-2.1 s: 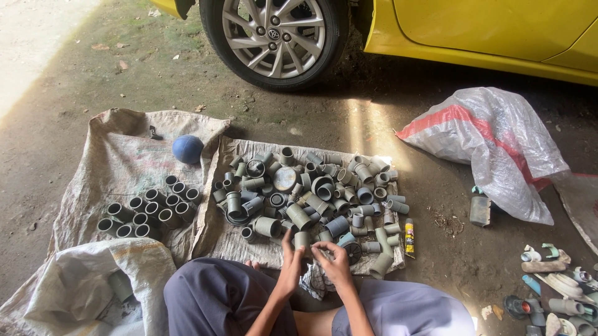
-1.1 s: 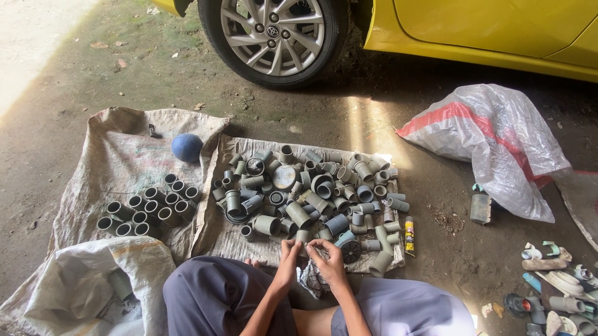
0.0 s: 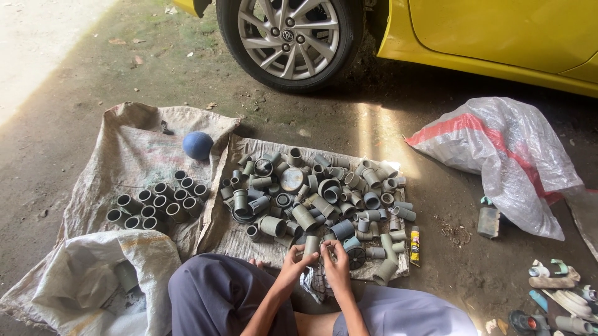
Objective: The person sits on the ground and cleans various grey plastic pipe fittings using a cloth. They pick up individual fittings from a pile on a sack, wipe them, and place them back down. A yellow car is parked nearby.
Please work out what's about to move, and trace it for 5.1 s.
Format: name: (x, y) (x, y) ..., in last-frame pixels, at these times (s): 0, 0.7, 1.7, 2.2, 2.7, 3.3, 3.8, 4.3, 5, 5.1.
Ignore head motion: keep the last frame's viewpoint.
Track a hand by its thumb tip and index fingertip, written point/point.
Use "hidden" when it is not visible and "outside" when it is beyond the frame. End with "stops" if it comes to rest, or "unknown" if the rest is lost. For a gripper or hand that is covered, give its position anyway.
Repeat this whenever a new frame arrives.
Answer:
left hand: (315, 254)/(310, 248) (318, 255)/(315, 255) (313, 250)/(315, 247) (313, 248)/(315, 236) (308, 249)/(310, 239) (301, 247)/(302, 233) (314, 253)/(313, 237) (318, 256)/(316, 243) (309, 249)/(314, 239) (311, 252)/(317, 241)
right hand: (323, 245)/(322, 246) (329, 242)/(328, 243) (325, 245)/(325, 246) (323, 247)/(321, 249) (319, 248)/(318, 247) (313, 252)/(312, 250) (322, 245)/(323, 245) (326, 244)/(325, 244) (320, 250)/(321, 251) (325, 245)/(326, 248)

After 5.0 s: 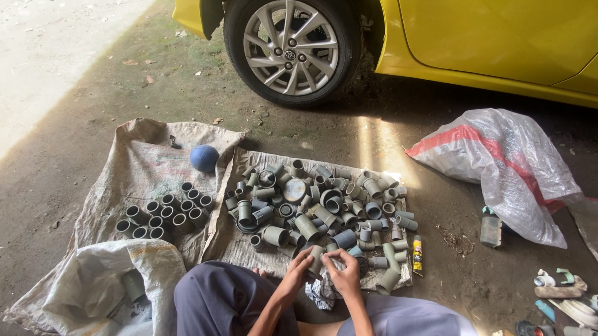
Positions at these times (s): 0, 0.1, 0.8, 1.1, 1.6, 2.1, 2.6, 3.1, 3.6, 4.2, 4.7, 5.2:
grey plastic pipe fitting: (316, 259) (318, 261) (321, 261) (313, 251) (314, 253) (316, 251) (325, 259) (314, 254) (317, 257) (305, 256) (310, 251) (307, 249)
left hand: (312, 257)/(317, 248) (314, 260)/(320, 250) (323, 265)/(322, 250) (307, 255)/(310, 247) (306, 258)/(312, 248) (315, 256)/(316, 262) (321, 261)/(323, 272) (312, 255)/(314, 247) (316, 256)/(320, 258) (310, 251)/(302, 246) (312, 253)/(301, 237) (310, 253)/(298, 236)
right hand: (323, 258)/(324, 259) (328, 253)/(329, 256) (330, 255)/(330, 255) (316, 262)/(318, 260) (322, 259)/(323, 259) (322, 257)/(325, 260) (334, 252)/(334, 254) (320, 259)/(319, 258) (331, 253)/(329, 252) (315, 266)/(313, 263) (323, 258)/(330, 254) (312, 268)/(321, 257)

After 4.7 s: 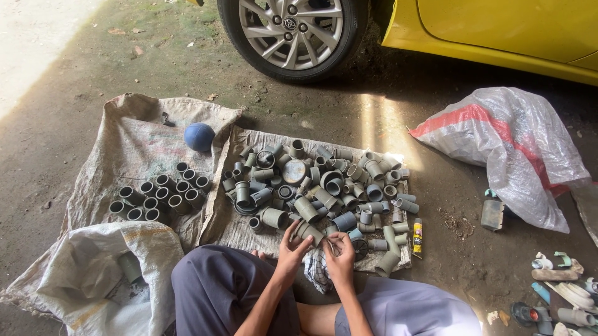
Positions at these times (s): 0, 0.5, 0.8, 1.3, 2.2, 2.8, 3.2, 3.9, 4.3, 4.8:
checkered cloth: (317, 271) (318, 268) (315, 271) (312, 271) (314, 274) (309, 274) (306, 276) (305, 279) stops
right hand: (322, 241)/(329, 238) (311, 252)/(320, 240) (320, 249)/(320, 239) (311, 250)/(309, 243) (318, 251)/(319, 253) (314, 255)/(312, 245) (310, 255)/(307, 251) (308, 253)/(306, 248) (310, 256)/(313, 251) (314, 253)/(314, 261)

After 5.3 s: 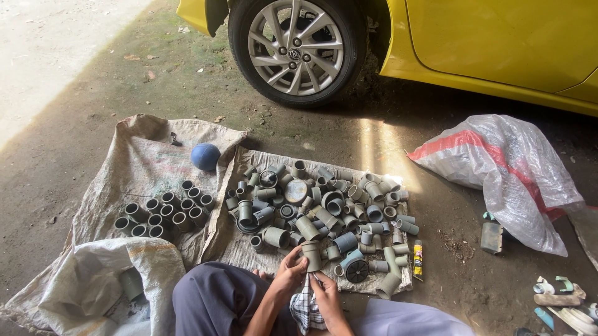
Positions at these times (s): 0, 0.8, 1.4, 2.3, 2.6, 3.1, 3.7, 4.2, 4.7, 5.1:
left hand: (309, 261)/(311, 245) (315, 260)/(320, 260) (314, 265)/(325, 264) (312, 266)/(314, 243) (315, 262)/(315, 238) (314, 262)/(309, 242) (305, 268)/(313, 237) (312, 261)/(304, 246) (310, 257)/(302, 253) (310, 259)/(303, 253)
right hand: (312, 276)/(315, 273) (311, 277)/(307, 276) (318, 277)/(311, 286) (311, 279)/(310, 275) (316, 275)/(310, 278) (310, 274)/(307, 277) (311, 278)/(305, 293) (315, 272)/(317, 268) (309, 271)/(304, 269) (310, 273)/(304, 271)

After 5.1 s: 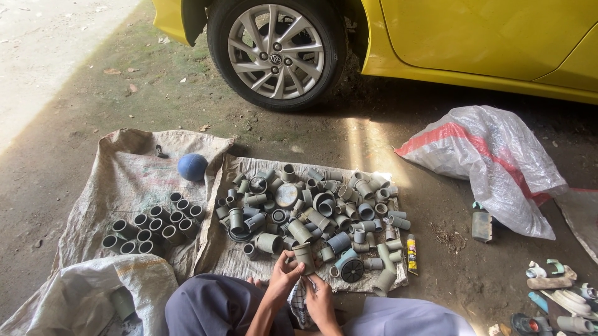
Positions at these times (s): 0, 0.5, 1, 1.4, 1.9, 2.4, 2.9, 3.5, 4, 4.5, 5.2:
left hand: (303, 264)/(296, 258) (297, 272)/(308, 252) (307, 264)/(304, 262) (302, 265)/(305, 261) (310, 267)/(313, 259) (306, 264)/(315, 264) (305, 264)/(312, 268) (305, 262)/(309, 258) (301, 263)/(314, 256) (304, 261)/(292, 241) (300, 267)/(299, 238)
right hand: (304, 278)/(299, 276) (302, 287)/(300, 293) (305, 278)/(303, 274) (307, 279)/(305, 273) (310, 277)/(309, 268) (301, 281)/(294, 277) (309, 278)/(302, 273) (299, 283)/(298, 284) (302, 283)/(300, 281) (307, 278)/(310, 272) (302, 283)/(296, 274)

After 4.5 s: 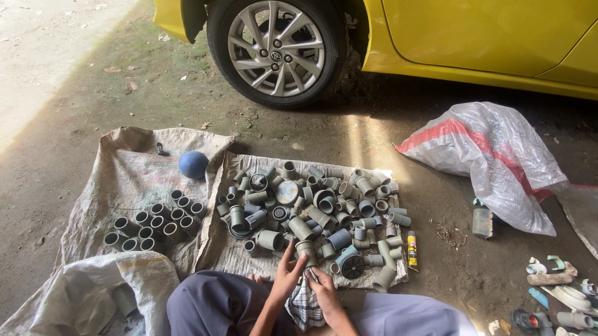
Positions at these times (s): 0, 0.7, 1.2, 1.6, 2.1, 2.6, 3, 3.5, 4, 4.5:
grey plastic pipe fitting: (306, 255) (304, 256) (304, 257) (305, 254) (304, 254) (303, 255) (293, 248) (302, 255) stops
checkered cloth: (304, 302) (300, 305) (302, 305) (305, 301) (303, 302) (303, 303) (302, 298) (320, 289) stops
left hand: (305, 256)/(292, 237) (300, 262)/(299, 234) (301, 263)/(301, 234) (305, 259)/(298, 240) (301, 260)/(296, 237) (304, 261)/(294, 239) (293, 258)/(284, 240) (294, 258)/(297, 244) (300, 255)/(309, 254) (295, 253)/(301, 250)
right hand: (307, 273)/(311, 268) (302, 278)/(297, 270) (306, 278)/(305, 279) (307, 275)/(308, 267) (306, 282)/(304, 276) (305, 277)/(308, 268) (303, 284)/(294, 272) (321, 256)/(312, 262) (309, 262)/(312, 262) (305, 269)/(307, 268)

